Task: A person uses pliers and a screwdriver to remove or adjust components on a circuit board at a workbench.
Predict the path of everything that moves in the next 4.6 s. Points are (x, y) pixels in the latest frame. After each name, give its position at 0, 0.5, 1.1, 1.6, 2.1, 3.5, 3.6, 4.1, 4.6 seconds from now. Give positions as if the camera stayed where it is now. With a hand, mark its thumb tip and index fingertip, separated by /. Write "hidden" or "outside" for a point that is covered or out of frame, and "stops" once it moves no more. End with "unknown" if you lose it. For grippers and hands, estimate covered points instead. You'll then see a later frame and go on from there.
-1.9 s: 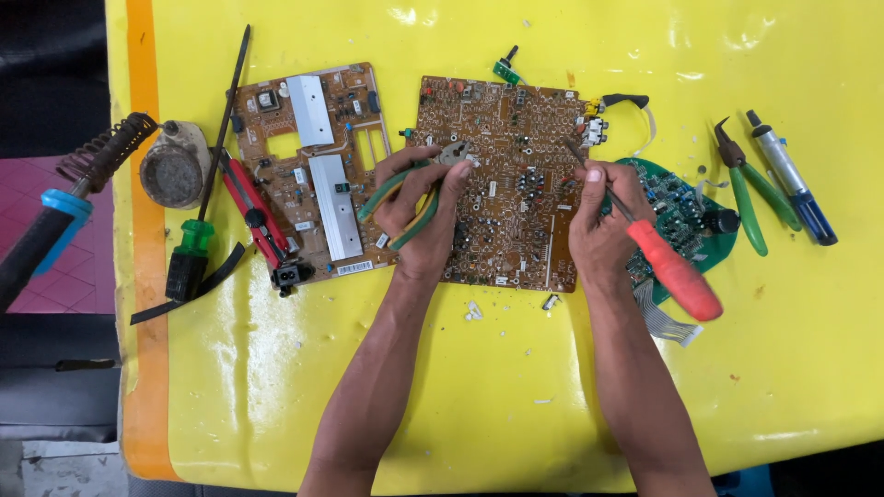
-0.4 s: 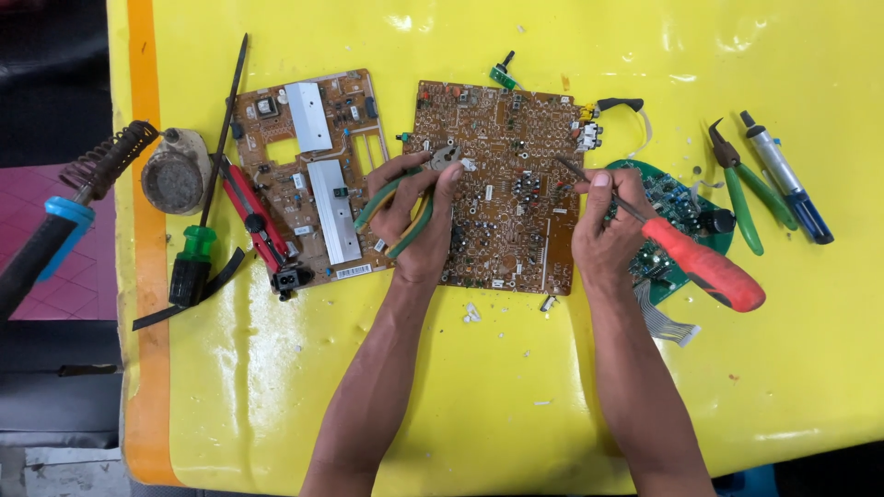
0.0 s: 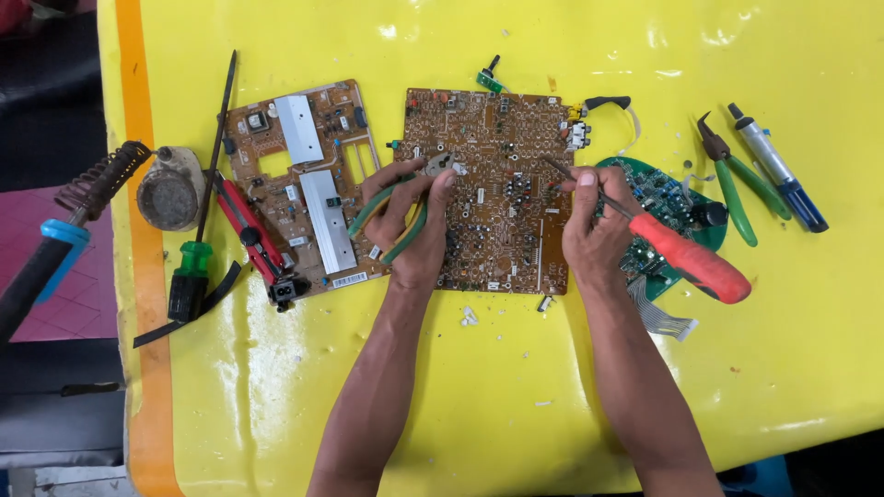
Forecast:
green and yellow handled pliers: (405, 199) (404, 205) (418, 212) (432, 211) (434, 206) stops
red handled screwdriver: (645, 228) (644, 229) (596, 245) (590, 245) (593, 240) (594, 240) (592, 239) (581, 244) (596, 239)
left hand: (447, 170)/(440, 183) (444, 176)/(443, 190) (459, 186)/(453, 201) (477, 186)/(465, 201) (478, 185)/(467, 198) (479, 179)/(468, 189) stops
right hand: (593, 172)/(572, 177) (587, 179)/(565, 183) (531, 199)/(522, 209) (532, 196)/(520, 201) (537, 191)/(524, 194) (539, 188)/(527, 189) (536, 187)/(525, 188) (530, 190)/(522, 190) (545, 185)/(535, 190)

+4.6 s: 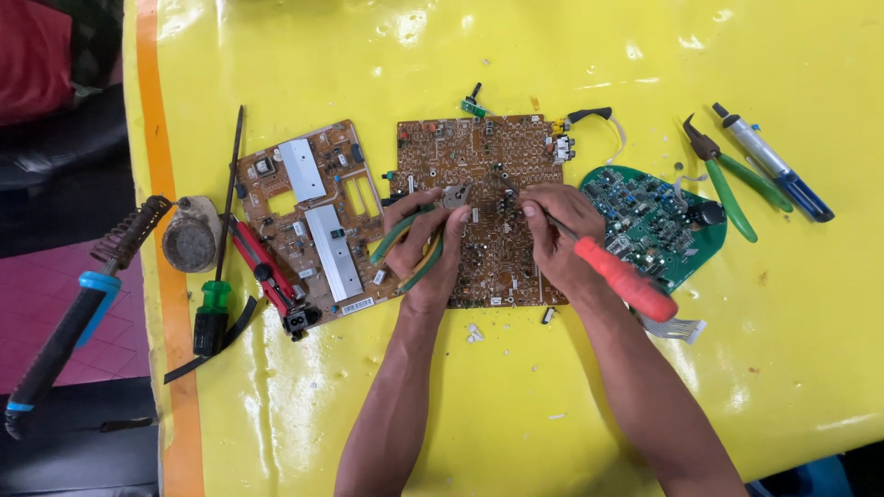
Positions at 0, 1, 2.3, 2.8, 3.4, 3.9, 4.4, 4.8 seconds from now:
red handled screwdriver: (586, 248) (616, 229) (632, 229) (626, 229) (616, 228) (621, 231) (622, 236) (636, 229)
right hand: (530, 202)/(523, 207) (559, 185)/(548, 192) (578, 187)/(564, 193) (572, 183)/(556, 189) (560, 184)/(548, 190) (568, 185)/(554, 190) (570, 188)/(557, 195) (578, 187)/(561, 194)

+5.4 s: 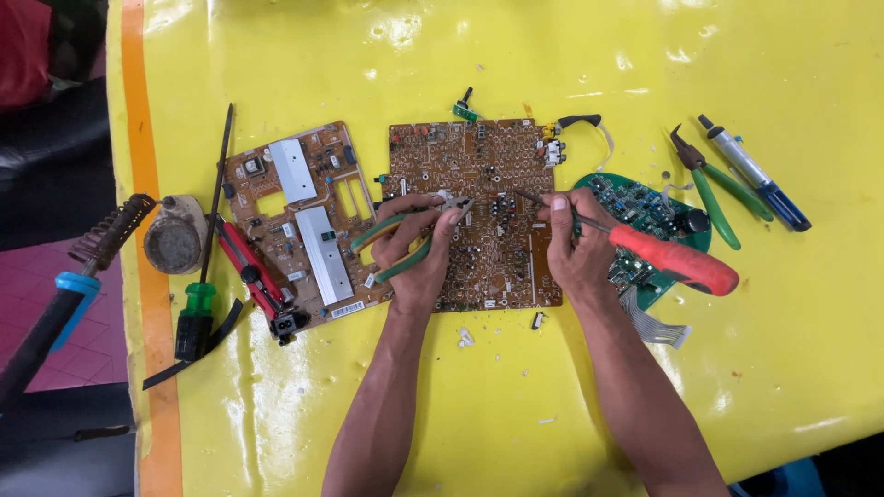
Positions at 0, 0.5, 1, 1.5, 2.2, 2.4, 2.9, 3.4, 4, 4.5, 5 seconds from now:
green and yellow handled pliers: (409, 231) (400, 239) (383, 242) (382, 247) (379, 240) (379, 243) (401, 249) (428, 240) stops
red handled screwdriver: (622, 236) (627, 232) (628, 231) (627, 232) (633, 229) (630, 232) (643, 228) (641, 227) (637, 228) (631, 232) (630, 233)
left hand: (455, 207)/(446, 217) (442, 211)/(435, 223) (419, 214)/(419, 226) (425, 223)/(419, 230) (414, 212)/(416, 224) (412, 215)/(418, 225) (436, 230)/(437, 241) (478, 223)/(468, 230) (476, 222)/(465, 229) (470, 216)/(463, 224) (479, 222)/(463, 227)
right hand: (560, 198)/(542, 203) (562, 198)/(542, 206) (564, 199)/(545, 208) (565, 197)/(546, 205) (570, 197)/(551, 206) (574, 194)/(555, 201) (585, 194)/(563, 202) (584, 193)/(567, 203) (583, 192)/(565, 199) stops

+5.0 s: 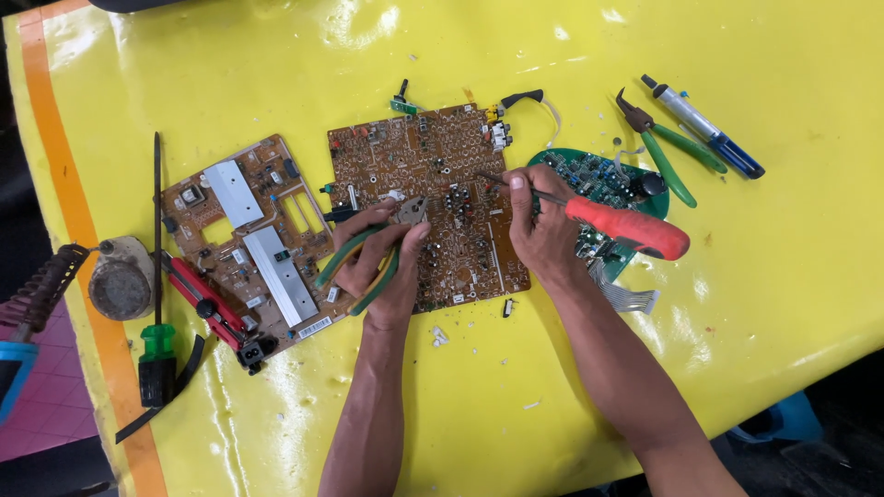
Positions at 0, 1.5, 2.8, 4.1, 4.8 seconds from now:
red handled screwdriver: (579, 208) (567, 215) (571, 215) (561, 219) (563, 218)
left hand: (424, 221)/(409, 229) (416, 215)/(401, 223) (409, 214)/(399, 223) (412, 216)/(400, 228) (404, 216)/(396, 229)

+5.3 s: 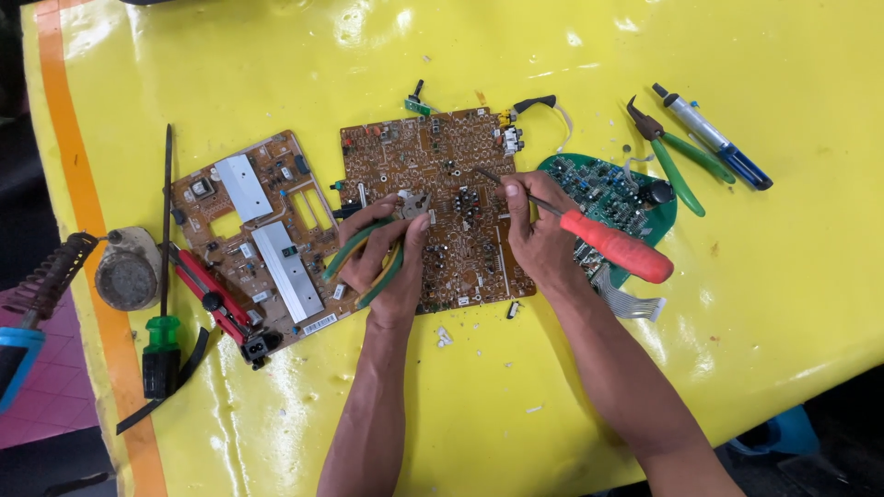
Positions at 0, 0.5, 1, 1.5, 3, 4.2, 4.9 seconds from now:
green and yellow handled pliers: (380, 242) (381, 240) (377, 240) (374, 245) (362, 250) (368, 258) (360, 248)
red handled screwdriver: (572, 222) (564, 224) (566, 221) (565, 224) (574, 236) (555, 231) (553, 248)
left hand: (424, 214)/(415, 227) (424, 214)/(415, 225) (419, 212)/(410, 223) (417, 216)/(409, 229) (403, 215)/(402, 235) (408, 224)/(404, 243) (402, 215)/(397, 232)
right hand: (515, 183)/(504, 187) (506, 185)/(495, 189) (505, 184)/(494, 190) (500, 193)/(494, 201) (503, 206)/(494, 215) (485, 209)/(476, 220) (486, 209)/(478, 215)

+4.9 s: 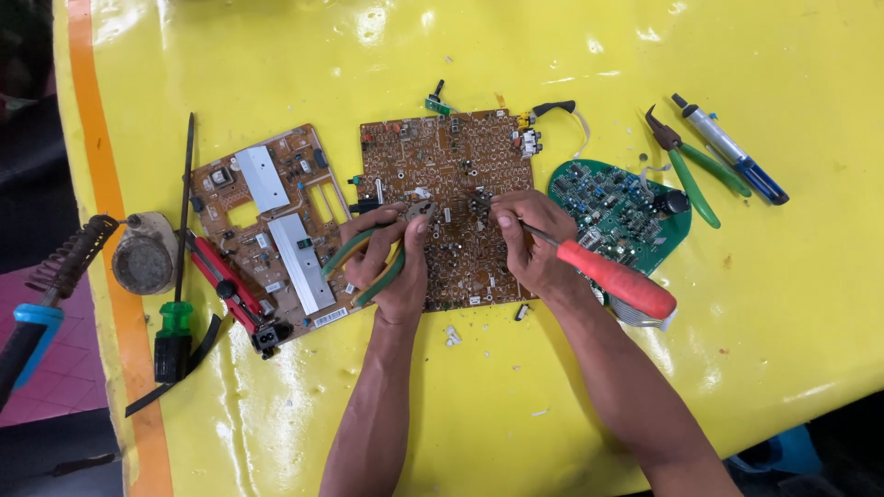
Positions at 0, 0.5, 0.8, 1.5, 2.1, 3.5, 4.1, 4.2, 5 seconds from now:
red handled screwdriver: (570, 253) (569, 244) (567, 241) (604, 229) (594, 232) (595, 231) (594, 229) (594, 230) (586, 233)
left hand: (422, 213)/(416, 229) (425, 212)/(414, 224) (421, 209)/(411, 222) (420, 208)/(409, 219) stops
right hand: (505, 211)/(496, 216) (502, 210)/(494, 215) (503, 209)/(491, 214) (545, 186)/(529, 190) (539, 182)/(528, 188) stops

